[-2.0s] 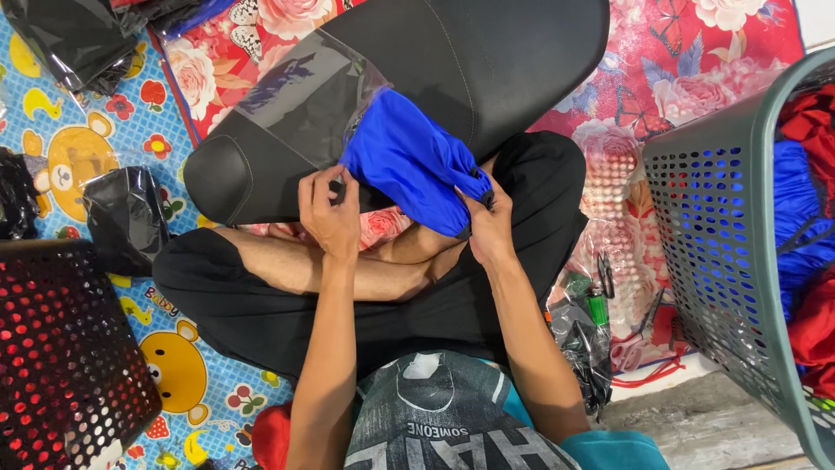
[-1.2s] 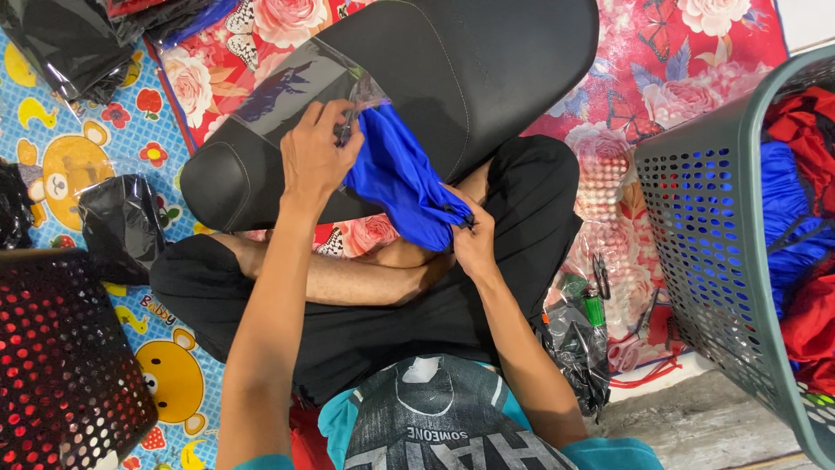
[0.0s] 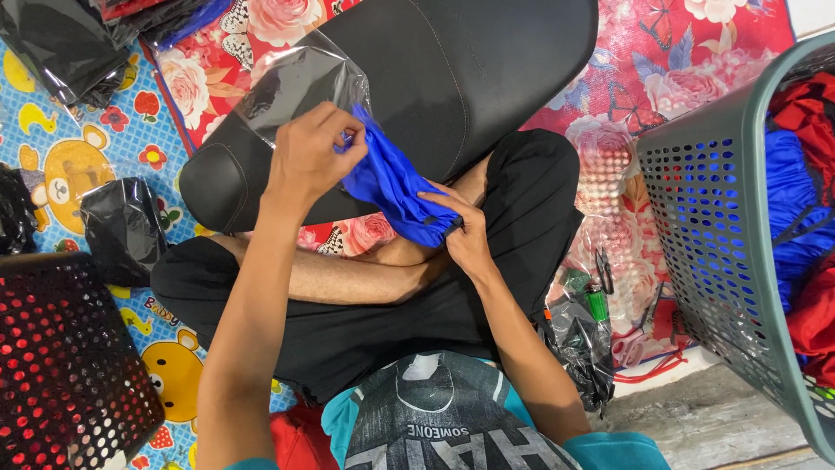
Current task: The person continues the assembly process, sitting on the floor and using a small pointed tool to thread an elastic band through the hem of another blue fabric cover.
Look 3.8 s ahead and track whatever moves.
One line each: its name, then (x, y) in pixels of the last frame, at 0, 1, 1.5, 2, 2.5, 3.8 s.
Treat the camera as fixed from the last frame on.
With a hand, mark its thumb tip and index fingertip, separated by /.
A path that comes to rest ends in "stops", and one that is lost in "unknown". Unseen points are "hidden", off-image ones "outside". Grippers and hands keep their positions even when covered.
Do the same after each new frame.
blue fabric cover with black hem: (395, 183) (401, 160) (388, 151) (383, 154) (395, 163) (392, 127)
clear plastic bag: (303, 89) (308, 93) (306, 95) (282, 110) (304, 86) (353, 87)
left hand: (357, 128)/(356, 133) (358, 172)/(345, 141) (330, 171)/(334, 168) (352, 161)/(332, 138) (376, 100)/(377, 105) (367, 160)/(367, 161)
right hand: (427, 208)/(419, 194) (440, 181)/(439, 167) (427, 177)/(436, 167) (417, 179)/(425, 165) (425, 180)/(423, 161) (433, 168)/(447, 151)

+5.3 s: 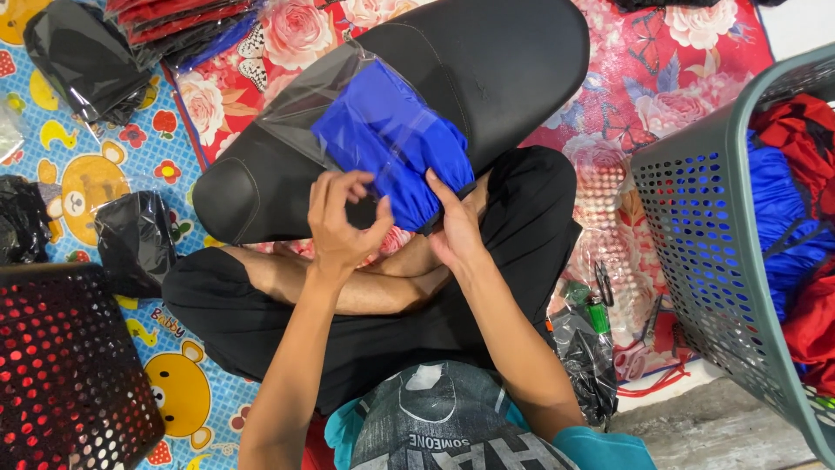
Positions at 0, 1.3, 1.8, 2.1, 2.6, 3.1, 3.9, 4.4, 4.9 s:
blue fabric cover with black hem: (395, 144) (393, 121) (417, 123) (408, 116) (434, 122) (427, 125) (456, 102) (446, 120) (428, 124)
clear plastic bag: (350, 115) (370, 89) (401, 92) (398, 102) (427, 109) (420, 113) (455, 99) (448, 120) (431, 124)
left hand: (383, 196)/(371, 178) (431, 143)/(434, 152) (407, 170)/(411, 172) (427, 188)/(430, 194) (408, 193)/(409, 196) (432, 200)/(426, 190) (501, 182)/(499, 161) (448, 205)/(441, 219) (443, 216)/(443, 221)
right hand: (424, 166)/(433, 156) (426, 183)/(433, 150) (444, 174)/(463, 148) (446, 177)/(455, 153) (457, 159)/(472, 143) (451, 153)/(461, 140) (461, 160)/(478, 149) (478, 126)/(476, 143) (476, 142)/(461, 151)

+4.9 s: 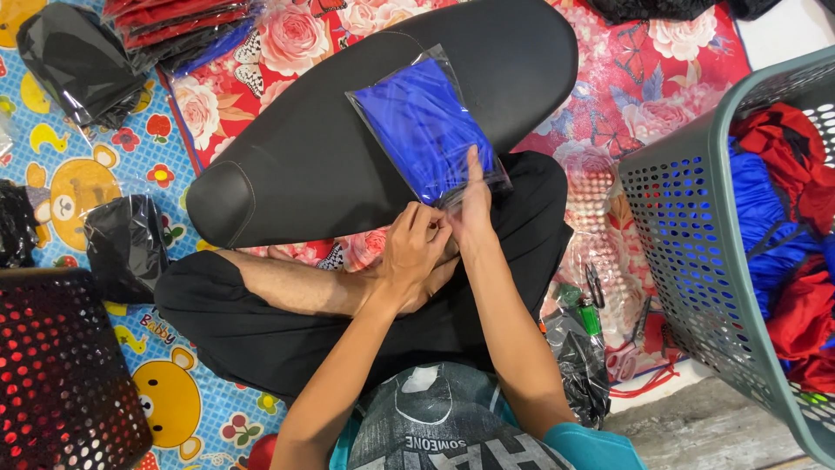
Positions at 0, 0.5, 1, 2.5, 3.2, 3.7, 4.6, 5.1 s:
blue fabric cover with black hem: (423, 128) (382, 92) (367, 118) (362, 114) (360, 111) (363, 106) (355, 107) (345, 78)
clear plastic bag: (425, 128) (382, 95) (372, 121) (363, 118) (363, 115) (364, 109) (357, 110) (349, 85)
left hand: (438, 218)/(438, 222) (416, 200)/(414, 211) (403, 207)/(401, 212) (391, 191)/(365, 178) (376, 190)/(367, 196) (376, 181)/(359, 174) (358, 179)/(351, 173) (343, 167)/(342, 152)
right hand: (470, 145)/(454, 155) (414, 83)/(423, 127) (421, 111)/(405, 136) (422, 142)/(417, 149) (414, 151)/(417, 157) (396, 136)/(409, 148) (389, 137)/(402, 141) (386, 113)/(389, 125)

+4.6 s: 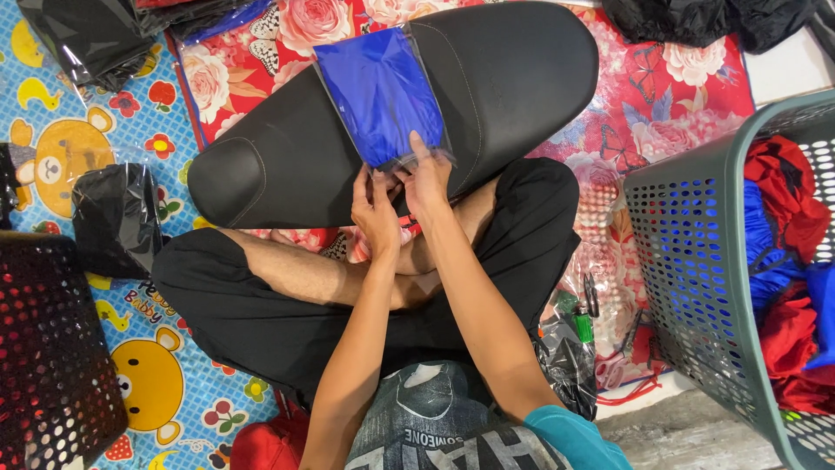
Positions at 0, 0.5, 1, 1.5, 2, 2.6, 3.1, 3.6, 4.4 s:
blue fabric cover with black hem: (381, 97) (381, 66) (382, 104) (384, 102) (380, 95) (380, 99) (377, 96) (378, 101) (381, 110)
clear plastic bag: (382, 101) (384, 74) (383, 108) (385, 107) (382, 99) (380, 103) (377, 100) (378, 104) (385, 118)
left hand: (376, 171)/(367, 163) (365, 157)/(364, 142) (377, 184)/(383, 178) (369, 163)/(366, 146) (441, 165)/(446, 126) (436, 166)/(444, 126) (432, 165)/(440, 126) (433, 169)/(442, 128) (354, 144)/(350, 139)
right hand: (410, 131)/(420, 136) (417, 106)/(416, 119) (425, 141)/(425, 160) (444, 152)/(433, 168) (449, 128)/(457, 114) (344, 128)/(342, 83) (339, 109)/(344, 58) (341, 99)/(355, 52) (468, 170)/(469, 175)

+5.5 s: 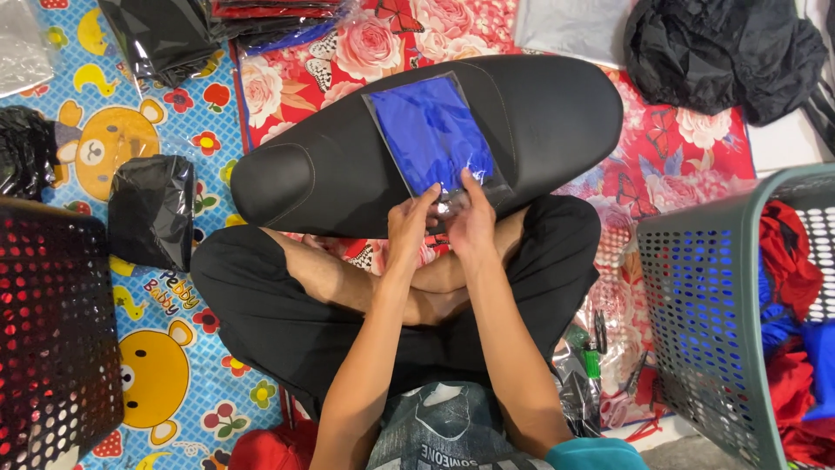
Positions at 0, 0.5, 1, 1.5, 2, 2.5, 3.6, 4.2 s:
blue fabric cover with black hem: (429, 133) (394, 101) (388, 87) (387, 82) (393, 72) stops
clear plastic bag: (432, 138) (402, 105) (395, 93) (394, 88) stops
left hand: (439, 186)/(436, 201) (400, 353)/(446, 400) (313, 271)/(357, 292) (272, 196)/(284, 187) (201, 1)/outside outside outside outside
right hand: (462, 163)/(463, 189) (437, 118)/(458, 114) (429, 107)/(445, 114) (432, 104)/(436, 107) (430, 102)/(437, 102) (436, 113)/(437, 107) (437, 122)/(436, 114) (438, 122)/(439, 116)

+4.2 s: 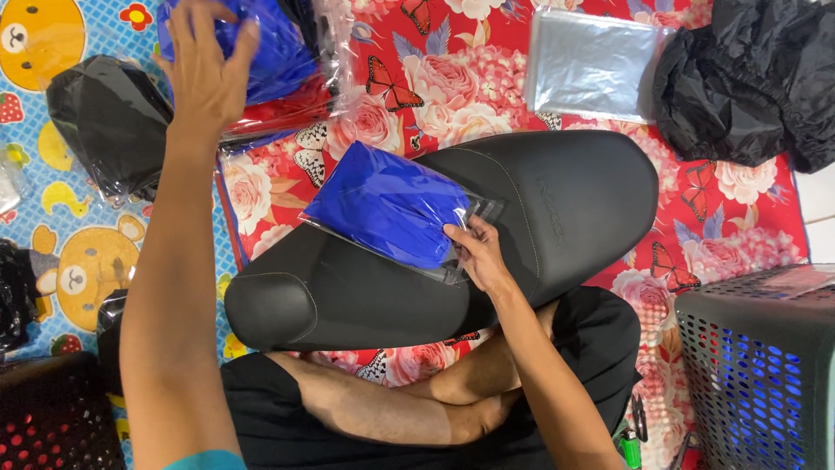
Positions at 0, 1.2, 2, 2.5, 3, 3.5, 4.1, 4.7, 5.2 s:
blue fabric cover with black hem: (389, 206) (390, 212) (418, 177) (421, 30) (388, 58) (388, 39) stops
clear plastic bag: (398, 210) (399, 216) (426, 182) (422, 37) (387, 63) (387, 45) stops
stack of bagged blue covers: (245, 46) (228, 77) (228, 77) (228, 77) (228, 77) (228, 77) (228, 77) hidden hidden
left hand: (250, 29)/(232, 11) (275, 177)/(245, 160) (331, 251)/(311, 247) (322, 259)/(312, 248) (318, 261)/(310, 248) (321, 253)/(314, 243) (321, 277)/(312, 264) (266, 291)/(269, 281) (266, 289)/(276, 287)
right hand: (445, 230)/(446, 218) (443, 230)/(454, 234) (465, 202)/(473, 185) (434, 69)/(441, 62) (393, 101)/(393, 104) (382, 207)/(380, 188) (503, 384)/(499, 364) outside outside

